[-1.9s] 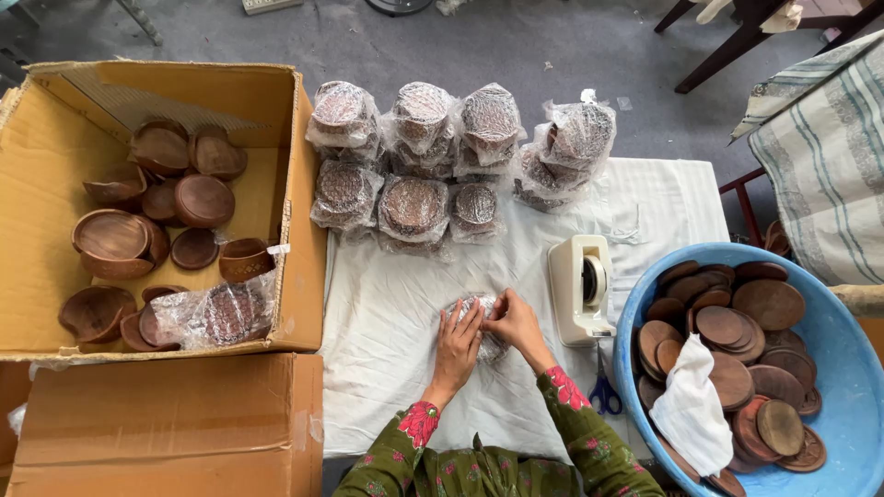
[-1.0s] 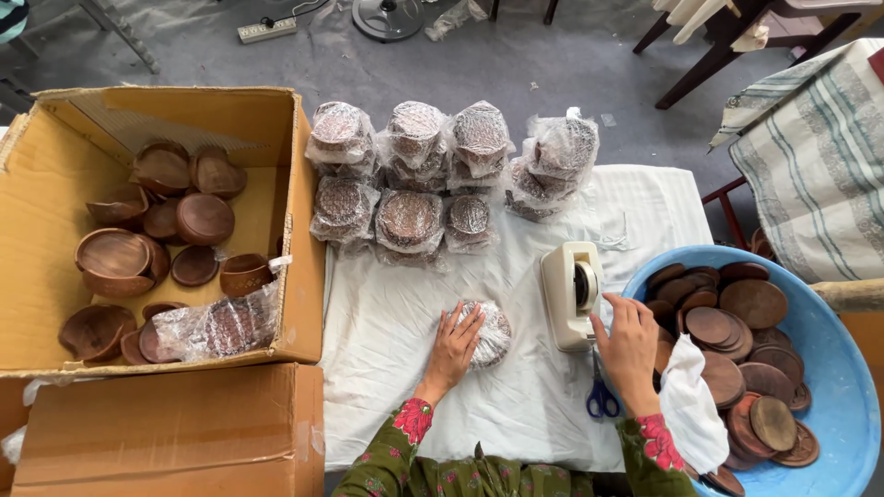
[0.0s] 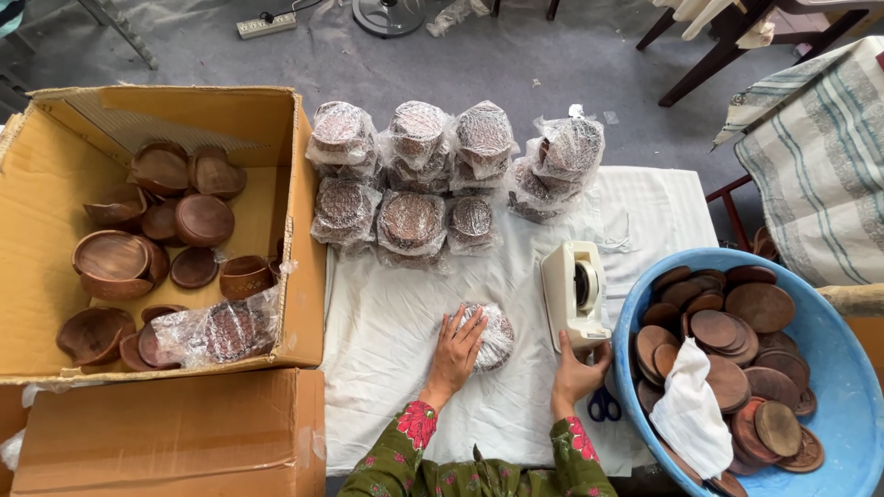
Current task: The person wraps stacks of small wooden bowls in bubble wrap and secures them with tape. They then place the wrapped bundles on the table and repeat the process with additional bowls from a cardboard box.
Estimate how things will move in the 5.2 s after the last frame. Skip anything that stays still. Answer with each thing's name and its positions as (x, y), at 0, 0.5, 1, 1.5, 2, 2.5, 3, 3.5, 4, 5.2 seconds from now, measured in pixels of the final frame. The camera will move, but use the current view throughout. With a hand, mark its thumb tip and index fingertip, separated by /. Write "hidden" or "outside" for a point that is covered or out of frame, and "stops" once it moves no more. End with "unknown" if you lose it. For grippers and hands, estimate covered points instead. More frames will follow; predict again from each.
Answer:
right hand: (563, 330)/(600, 335) (567, 352)/(602, 337) (592, 322)/(613, 306) (605, 342)/(619, 338) (591, 354)/(599, 359) (589, 358)/(593, 356) (595, 358)/(602, 362) (601, 359)/(601, 364) (584, 351)/(589, 362) (487, 330)/(499, 340)

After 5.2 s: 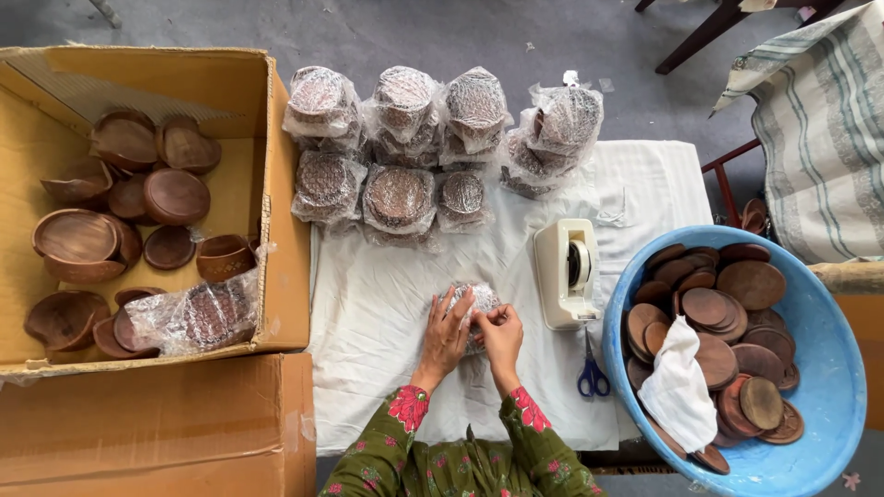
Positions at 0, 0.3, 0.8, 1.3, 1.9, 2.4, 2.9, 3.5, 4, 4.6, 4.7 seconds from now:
right hand: (478, 310)/(490, 319) (476, 305)/(490, 313) (478, 315)/(487, 316) (476, 318)/(494, 327) (477, 326)/(495, 331) (462, 343)/(476, 307) (567, 307)/(575, 293) (577, 288)/(596, 277) (584, 313)/(595, 310) (580, 330)/(584, 333) (583, 331)/(586, 330)

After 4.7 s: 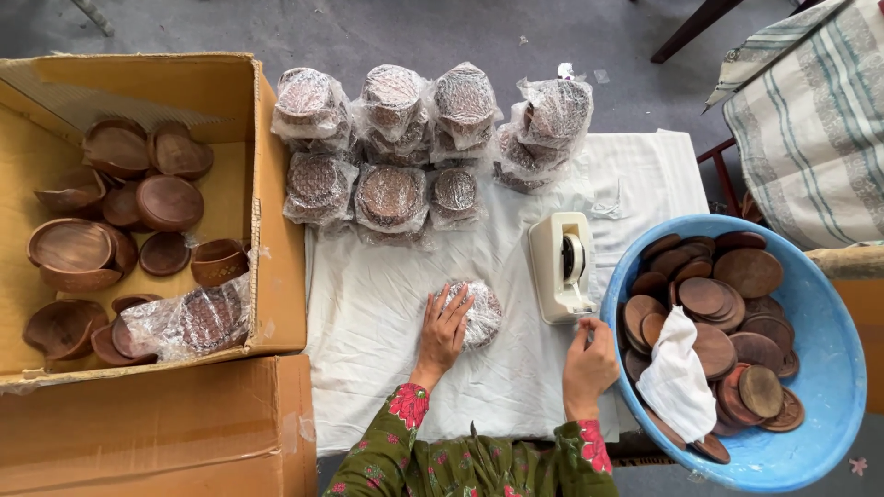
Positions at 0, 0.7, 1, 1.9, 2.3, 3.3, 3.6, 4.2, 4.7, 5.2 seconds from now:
right hand: (581, 324)/(585, 324) (575, 325)/(577, 318) (550, 347)/(557, 337) (481, 302)/(497, 308) (487, 303)/(499, 306) (482, 306)/(498, 299) (481, 305)/(498, 297) (507, 298)/(492, 310) (545, 330)/(522, 331) (486, 315)/(492, 318)

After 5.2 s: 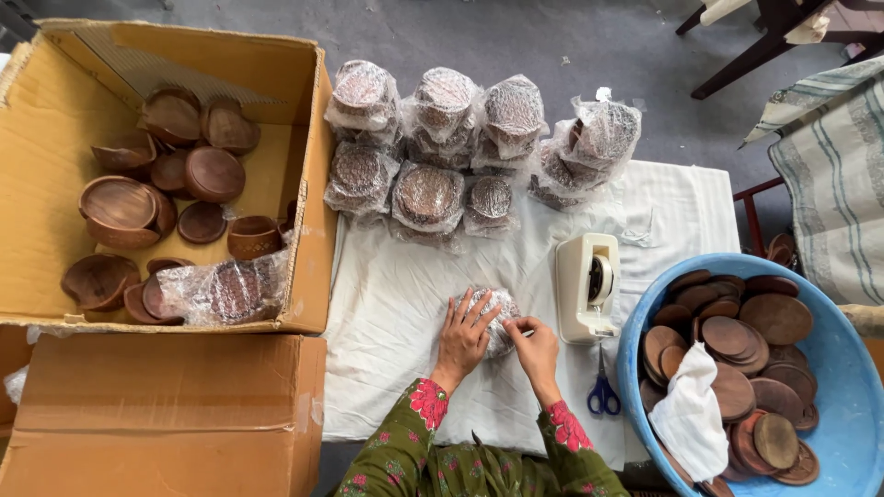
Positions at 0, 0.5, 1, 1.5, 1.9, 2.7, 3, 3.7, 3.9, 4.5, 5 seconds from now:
bubble-wrapped wooden bowl bundle: (488, 323) (491, 323) (489, 323) (495, 314) (487, 329) (485, 331) (485, 325) (482, 331) (480, 332) (528, 326) (670, 208)
left hand: (483, 329)/(499, 305) (485, 331)/(500, 306) (450, 310)/(445, 299) (495, 332)/(469, 300) (495, 388)/(507, 357) (473, 308)/(475, 288) (472, 307)/(474, 285) (453, 302)/(438, 283) (455, 313)/(450, 301) (468, 316)/(481, 298) (458, 332)/(471, 331)
right hand: (505, 321)/(511, 325) (510, 330)/(528, 332) (532, 327)/(527, 321) (549, 309)/(507, 306) (551, 320)/(532, 310) (489, 320)/(499, 301) (488, 320)/(499, 301) (509, 338)/(527, 322) (504, 346)/(507, 338) (559, 338)/(570, 317) (706, 232)/(695, 232)

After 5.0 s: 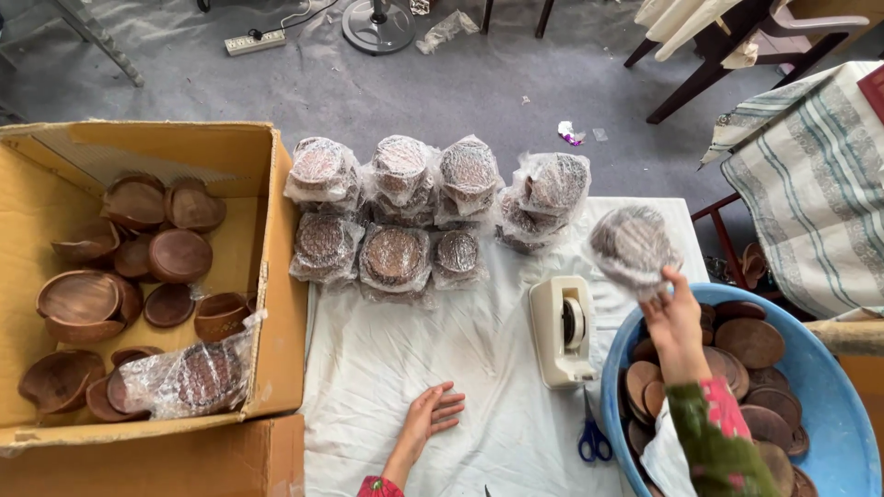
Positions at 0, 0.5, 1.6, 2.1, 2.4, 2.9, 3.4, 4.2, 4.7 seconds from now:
bubble-wrapped wooden bowl bundle: (633, 248) (606, 217) (591, 222) (591, 222) (591, 222) (591, 222) (591, 222) hidden hidden
bubble-wrapped wooden bowl bundle: (395, 257) (395, 257) (391, 256) (393, 264) (399, 258) (400, 293) (555, 321) (608, 210) (601, 207)
left hand: (437, 389)/(451, 385) (440, 396)/(453, 391) (443, 405)/(455, 400) (411, 360)/(412, 347) (403, 283)/(406, 280) (394, 321)/(382, 324) (516, 367)/(504, 336) (440, 382)/(451, 379) (430, 397)/(439, 392)
right hand: (669, 270)/(661, 269) (621, 226)/(604, 228) (417, 290)/(404, 256) (418, 297)/(405, 281) (421, 370)/(418, 343) (463, 386)/(459, 372) (587, 342)/(590, 329) (626, 217)/(622, 224) (520, 263)/(535, 238)

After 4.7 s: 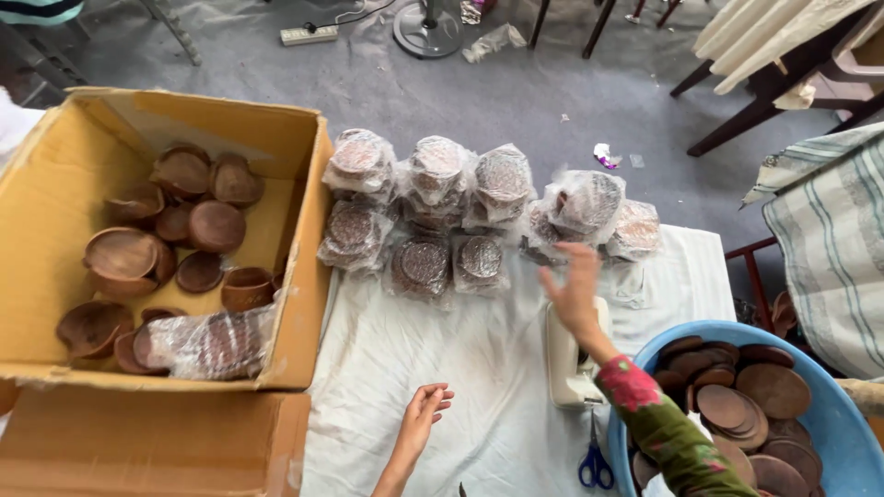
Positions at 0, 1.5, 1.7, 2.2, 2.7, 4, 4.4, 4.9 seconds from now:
bubble-wrapped wooden bowl bundle: (421, 265) (418, 333) (463, 386) (581, 368) (723, 250) (673, 230) stops
left hand: (436, 391)/(446, 387) (414, 341)/(396, 327) (450, 398)/(436, 372) (540, 368)/(541, 352) (494, 346)/(504, 340) (389, 341)/(381, 327) (340, 234)/(333, 247) (340, 256)/(340, 259)
right hand: (541, 269)/(558, 245) (471, 435)/(471, 414) (500, 406)/(511, 373) (616, 387)/(607, 349) (755, 266)/(759, 254) (634, 279)/(645, 251) (543, 439)/(540, 412) (493, 447)/(492, 423)

